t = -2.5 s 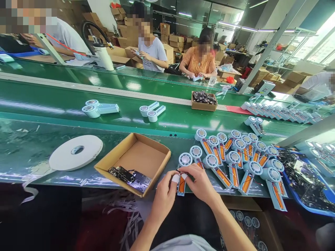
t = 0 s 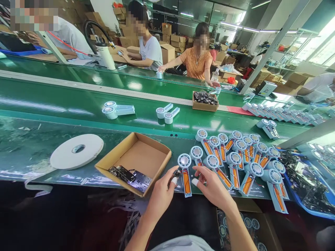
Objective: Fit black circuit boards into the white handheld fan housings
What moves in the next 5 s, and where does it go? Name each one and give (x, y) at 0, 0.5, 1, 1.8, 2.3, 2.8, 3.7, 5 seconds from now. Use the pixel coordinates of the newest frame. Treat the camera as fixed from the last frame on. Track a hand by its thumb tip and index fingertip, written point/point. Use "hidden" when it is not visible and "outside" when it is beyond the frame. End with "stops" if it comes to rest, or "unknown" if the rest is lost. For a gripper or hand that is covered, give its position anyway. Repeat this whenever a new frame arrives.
white handheld fan housing: (185, 172) (185, 172) (183, 173) (184, 173) (184, 174) (186, 175) (182, 174) (188, 181)
black circuit board: (175, 175) (174, 177) (174, 175) (178, 177) (179, 174) (186, 197) (196, 174) (192, 187)
left hand: (174, 178)/(179, 167) (170, 184)/(183, 173) (171, 181)/(173, 168) (175, 183)/(181, 173) (174, 180)/(184, 174) (178, 179)/(186, 176) (186, 173)/(183, 169) (185, 178)/(188, 175)
right hand: (196, 178)/(190, 168) (185, 168)/(186, 167) (187, 169)/(183, 168) (185, 175)/(180, 175) (185, 173)/(179, 174) (187, 174)/(184, 173) (196, 175)/(196, 168) (190, 187)/(198, 199)

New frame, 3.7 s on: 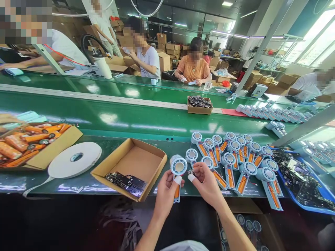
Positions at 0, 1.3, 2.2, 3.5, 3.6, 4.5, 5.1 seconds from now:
white handheld fan housing: (177, 176) (183, 182) (182, 180) (181, 181) (180, 181) (174, 172) (181, 162)
black circuit board: (191, 175) (187, 187) (189, 189) (188, 190) (187, 191) (175, 181) (181, 170)
left hand: (181, 175)/(179, 172) (180, 180)/(183, 177) (180, 180)/(181, 175) (181, 179)/(185, 176) (181, 178)/(183, 174) (177, 174)/(177, 170) (136, 173)/(133, 180)
right hand: (191, 176)/(191, 169) (184, 188)/(193, 200) (193, 198)/(189, 179) (195, 200)/(191, 180) (194, 200)/(189, 181) (184, 193)/(177, 170) (181, 179)/(184, 162)

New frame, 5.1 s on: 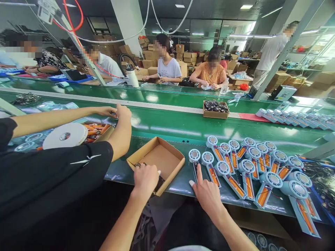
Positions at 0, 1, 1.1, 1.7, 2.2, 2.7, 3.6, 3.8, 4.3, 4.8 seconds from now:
black circuit board: (197, 172) (204, 168) stops
white handheld fan housing: (210, 167) (210, 167) (210, 167) (211, 188) (211, 187) stops
black circuit board: hidden (160, 153) (161, 149) (197, 184) (211, 197) (196, 190) stops
left hand: (157, 170)/(153, 176) (156, 154)/(159, 153) (160, 156)/(161, 154) (198, 186)/(199, 182) (206, 201)/(209, 198) (197, 193)/(201, 191) (204, 190)/(205, 193) (202, 190)/(207, 192) (203, 188)/(204, 191) (202, 190)/(203, 191)
right hand: (195, 182)/(199, 165) (221, 177)/(216, 173) (218, 177)/(214, 176) (214, 177)/(210, 178) (214, 186)/(209, 185) (216, 195)/(205, 186) (212, 194)/(206, 193) (211, 192)/(203, 188) (209, 189)/(202, 188) (210, 192)/(205, 191)

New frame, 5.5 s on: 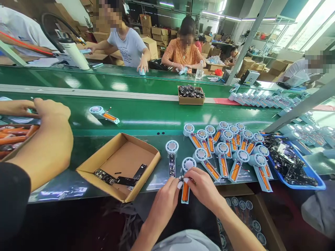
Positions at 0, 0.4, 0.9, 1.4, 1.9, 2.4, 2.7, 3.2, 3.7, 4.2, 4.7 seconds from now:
black circuit board: (180, 180) (182, 179) (178, 180) (175, 181) (177, 181) (174, 183) (174, 183) (176, 187) (175, 189) (175, 186) (173, 182)
left hand: (177, 184)/(183, 188) (177, 182)/(182, 189) (173, 186)/(181, 184) (172, 186)/(178, 176) (180, 181)/(183, 183) (180, 184)/(182, 183) (176, 184)/(177, 173) (177, 186)/(183, 178) (176, 186)/(181, 178) (178, 184)/(186, 180) (174, 184)/(179, 172)
right hand: (188, 178)/(184, 181) (187, 177)/(181, 180) (203, 187)/(188, 179) (194, 176)/(187, 177) (188, 180)/(179, 181) (185, 180)/(179, 182) (188, 175)/(182, 176) (188, 176)/(183, 178) (187, 178)/(182, 178) (186, 177)/(181, 179) (194, 183)/(183, 183)

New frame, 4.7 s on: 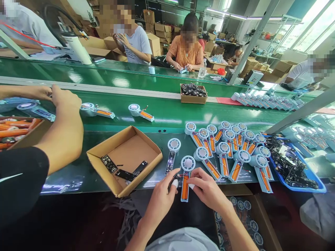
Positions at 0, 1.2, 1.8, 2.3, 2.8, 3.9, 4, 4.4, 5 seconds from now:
black circuit board: (174, 181) (177, 176) (180, 179) (176, 181) (180, 178) (177, 179) (181, 182) (198, 193) (197, 175)
left hand: (174, 182)/(180, 170) (174, 180)/(180, 174) (174, 182)/(181, 174) (175, 181)/(180, 175) (174, 182)/(181, 174) (178, 181)/(185, 177) (177, 181)/(184, 177) (190, 179)/(190, 177) (184, 175)/(182, 168)
right hand: (195, 181)/(184, 181) (188, 172)/(180, 172) (186, 174)/(180, 177) (187, 174)/(183, 175) (186, 175)/(184, 178) (185, 174)/(181, 179) (186, 174)/(183, 177) (189, 181)/(189, 181) (193, 177)/(192, 168)

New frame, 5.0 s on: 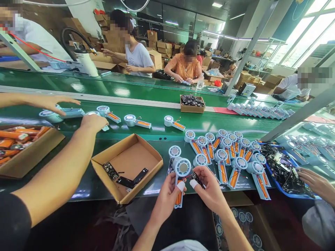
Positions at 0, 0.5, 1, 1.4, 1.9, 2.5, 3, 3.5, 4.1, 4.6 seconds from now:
white handheld fan housing: (181, 178) (180, 179) (182, 181) (179, 177) (177, 173) (179, 174) (182, 175) (183, 176) (181, 172) (184, 172)
black circuit board: (197, 180) (185, 195) (185, 188) (188, 189) (182, 191) (186, 188) (187, 183) (187, 184) (186, 187) (187, 192)
left hand: (184, 180)/(182, 174) (181, 180)/(180, 175) (184, 187)/(183, 177) (178, 180)/(178, 175) (177, 177)/(176, 170) (177, 179)/(176, 171) (185, 178)/(181, 170) (184, 178)/(182, 173) (181, 176)/(179, 169) (182, 175)/(182, 170)
right hand: (193, 183)/(192, 173) (184, 199)/(191, 204) (185, 181)/(191, 201) (188, 194)/(185, 181) (188, 199)/(180, 174) (189, 191)/(184, 175) (195, 189)/(187, 179) (195, 195)/(190, 177) (191, 195)/(185, 174) (194, 202)/(183, 177)

